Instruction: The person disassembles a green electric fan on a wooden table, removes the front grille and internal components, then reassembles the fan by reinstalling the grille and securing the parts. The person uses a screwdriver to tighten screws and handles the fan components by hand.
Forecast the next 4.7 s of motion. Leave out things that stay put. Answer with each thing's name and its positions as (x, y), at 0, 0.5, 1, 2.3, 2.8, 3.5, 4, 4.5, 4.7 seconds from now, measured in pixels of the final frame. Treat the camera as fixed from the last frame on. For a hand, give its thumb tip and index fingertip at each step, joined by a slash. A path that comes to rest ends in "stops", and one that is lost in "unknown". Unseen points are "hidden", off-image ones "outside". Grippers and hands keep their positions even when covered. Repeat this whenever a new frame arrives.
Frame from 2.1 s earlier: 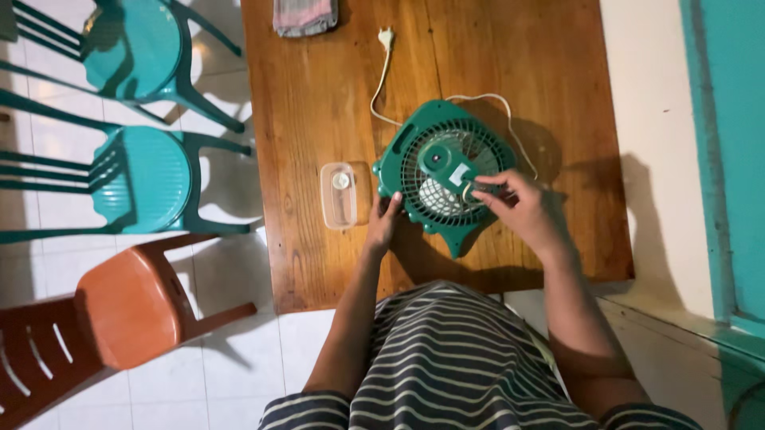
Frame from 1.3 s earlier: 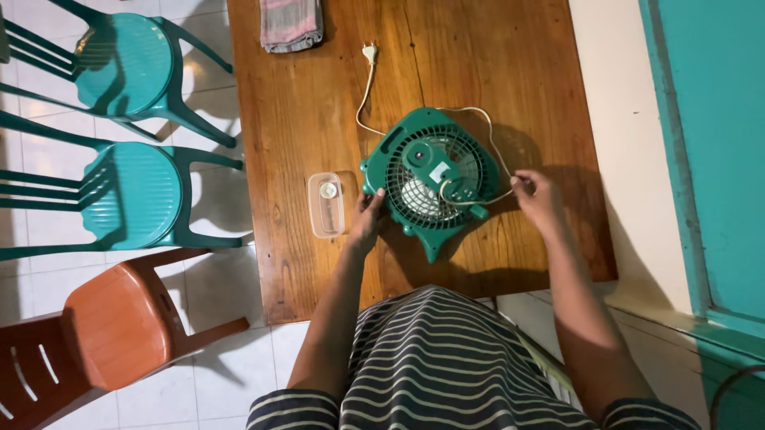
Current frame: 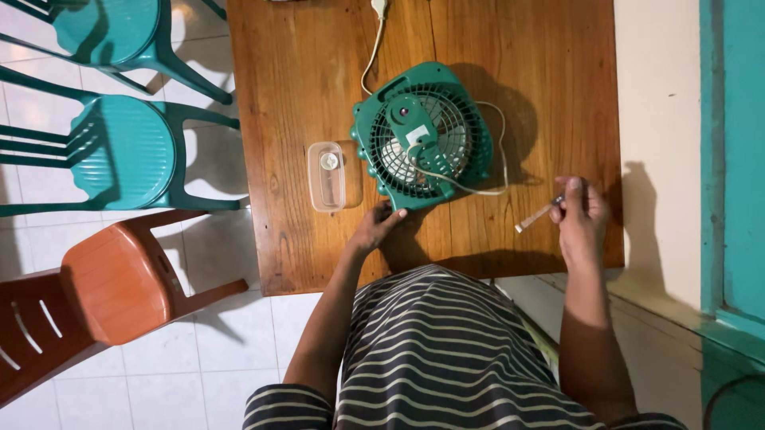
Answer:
green electric fan with white cord: (422, 136) (426, 136) (427, 135) (426, 134) (423, 138) (414, 133) (411, 131) stops
small dark-handled screwdriver: (545, 210) (527, 186) (516, 187) (502, 191) (494, 188) (494, 199) (491, 194) (492, 187) (497, 189)
left hand: (402, 213)/(400, 206) (408, 211)/(398, 204) (409, 211)/(397, 201) (407, 209)/(397, 199) (404, 208)/(398, 199) (399, 205)/(391, 193) stops
right hand: (573, 179)/(558, 182) (522, 186)/(524, 174) (512, 189)/(515, 179) (497, 194)/(496, 182) (487, 186)/(492, 179) (487, 195)/(492, 187) (483, 189)/(491, 191) (489, 190)/(491, 174) (489, 188)/(492, 183)

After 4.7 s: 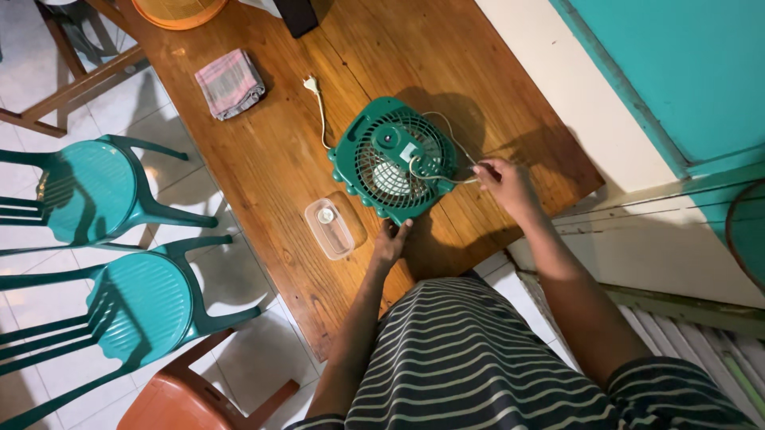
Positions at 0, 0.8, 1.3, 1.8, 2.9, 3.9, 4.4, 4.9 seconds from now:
green electric fan with white cord: (391, 160) (390, 158) (391, 160) (393, 157) (401, 179) (438, 179) (453, 187) (454, 188)
small dark-handled screwdriver: (484, 168) (476, 170) (477, 162) (476, 166) (485, 183) (498, 147) (492, 105) (524, 193)
left hand: (410, 220)/(399, 216) (406, 221)/(396, 213) (406, 221)/(400, 216) (408, 219)/(399, 214) (398, 256)/(376, 242) (409, 199)/(386, 186) (419, 229)/(394, 216) (415, 224)/(402, 215)
right hand: (477, 171)/(478, 166) (471, 174)/(466, 163) (472, 161)/(468, 152) (474, 166)/(471, 152) (475, 181)/(477, 186) (488, 149)/(484, 145) (476, 110)/(482, 90) (518, 194)/(525, 195)

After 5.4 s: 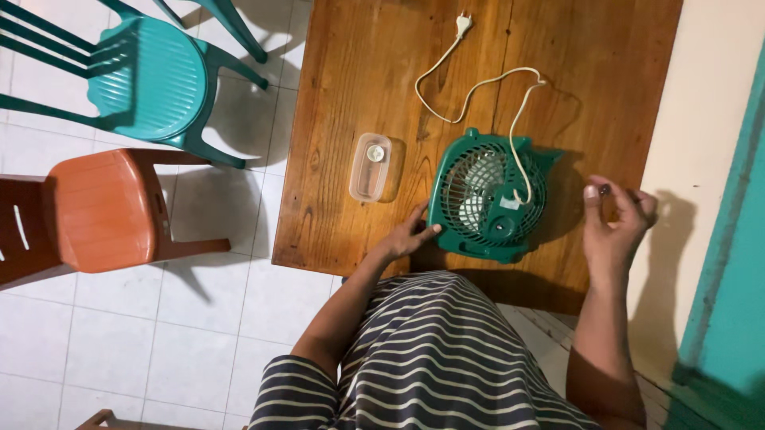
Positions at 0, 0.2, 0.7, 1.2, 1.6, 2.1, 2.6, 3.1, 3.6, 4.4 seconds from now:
small dark-handled screwdriver: (604, 191) (540, 203) (474, 185) (465, 187) (456, 187) (456, 192) (465, 193) (469, 198) (470, 195) (475, 201)
left hand: (438, 229)/(429, 199) (436, 231)/(429, 202) (436, 237)/(432, 206) (437, 239)/(432, 207) (438, 242)/(432, 208) (437, 240)/(433, 207) (438, 239)/(432, 207) (438, 236)/(431, 206) (447, 232)/(449, 204) (445, 211)/(440, 196)
right hand: (591, 199)/(599, 190) (534, 197)/(535, 187) (470, 189)/(474, 179) (461, 192)/(466, 182) (453, 192)/(455, 181) (458, 197)/(451, 185) (454, 194)/(462, 184) (461, 201)/(465, 186) (461, 193)/(463, 180) (465, 202)/(476, 191)

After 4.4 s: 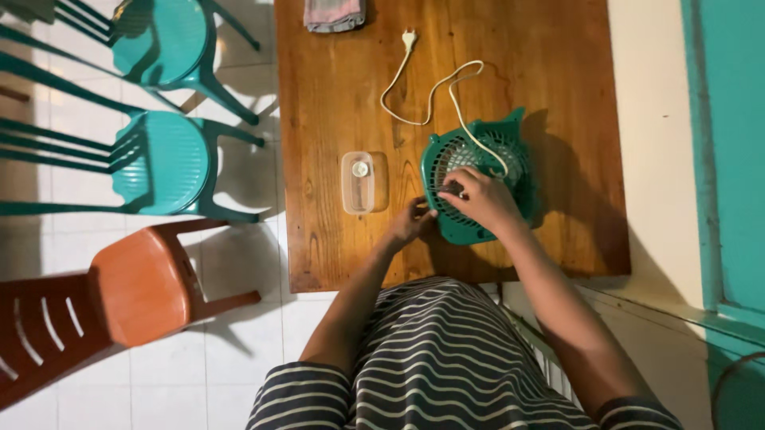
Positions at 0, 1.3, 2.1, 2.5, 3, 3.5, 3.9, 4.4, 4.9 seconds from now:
green electric fan with white cord: (478, 179) (472, 164) (471, 163) (472, 163) (470, 164) (572, 209) (491, 236) (481, 191) (471, 189)
small dark-handled screwdriver: (452, 191) (457, 230) (452, 230) (453, 232) (454, 233) (457, 242) (459, 249) (462, 258) (457, 251)
left hand: (435, 211)/(428, 198) (434, 219)/(434, 199) (434, 221)/(435, 203) (435, 223)/(435, 208) (437, 222)/(438, 206) (540, 262)/(541, 249) (468, 279)/(468, 273) (445, 230)/(444, 224) (440, 242)/(439, 234)
right hand: (442, 195)/(450, 182) (450, 233)/(444, 218) (446, 238)/(443, 223) (443, 237)/(454, 226) (447, 236)/(446, 225) (545, 287)/(540, 271) (473, 296)/(470, 291) (453, 253)/(446, 243) (448, 254)/(450, 241)

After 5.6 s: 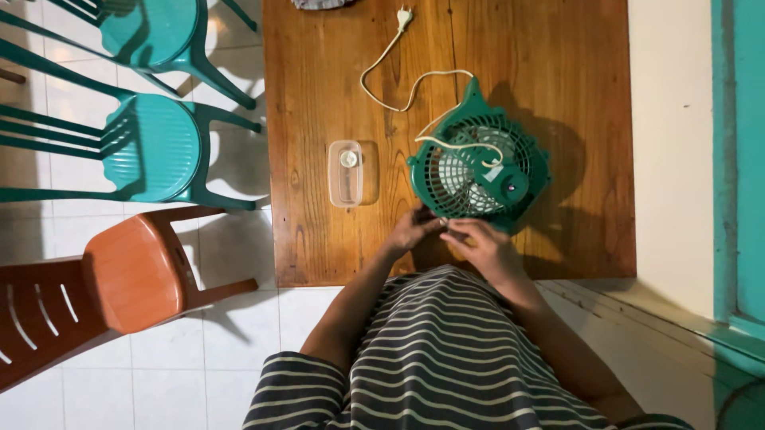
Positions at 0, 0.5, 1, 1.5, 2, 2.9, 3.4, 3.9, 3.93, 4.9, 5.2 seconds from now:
green electric fan with white cord: (479, 164) (470, 144) stops
small dark-handled screwdriver: (457, 231) (507, 224) (488, 232) (473, 230) (472, 228) (470, 226) (472, 227) (470, 232) (470, 231) (481, 225) (483, 223)
left hand: (442, 223)/(443, 211) (427, 184)/(422, 170) (436, 211)/(433, 195) stops
right hand: (448, 240)/(454, 226) (515, 237)/(515, 220) (482, 234)/(482, 220) (465, 230)/(473, 221) (465, 233)/(468, 219) (466, 231)/(467, 217) (468, 232)/(470, 219) (464, 239)/(468, 224) (464, 237)/(468, 223) (473, 225)/(480, 218) (473, 224)/(477, 216)

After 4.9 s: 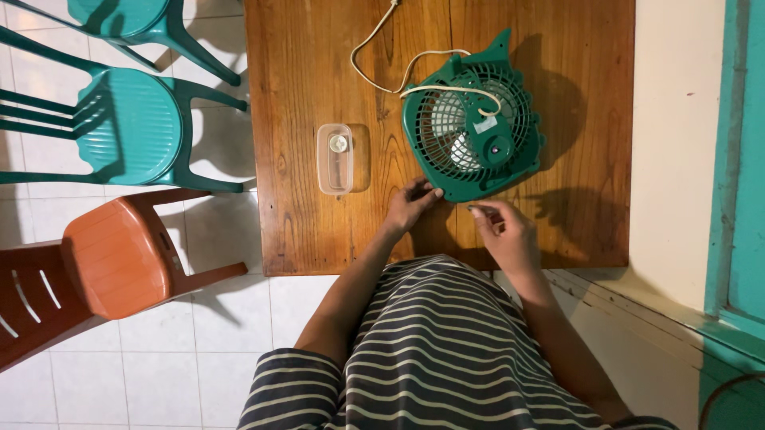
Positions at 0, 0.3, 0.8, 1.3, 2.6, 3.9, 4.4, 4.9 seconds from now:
small dark-handled screwdriver: (482, 211) (483, 210) (479, 209) (473, 210) (514, 210) (469, 190) (463, 185) (472, 187)
left hand: (437, 193)/(431, 179) (435, 193)/(431, 179) (436, 193)/(431, 178) (437, 194)/(430, 179) (416, 181)/(405, 170) (434, 186)/(430, 188) stops
right hand: (473, 212)/(480, 204) (473, 211)/(477, 202) (470, 212)/(477, 200) (463, 204)/(479, 213) (520, 213)/(519, 203) (472, 204)/(470, 192) (461, 186)/(470, 184) (474, 190)/(468, 179)

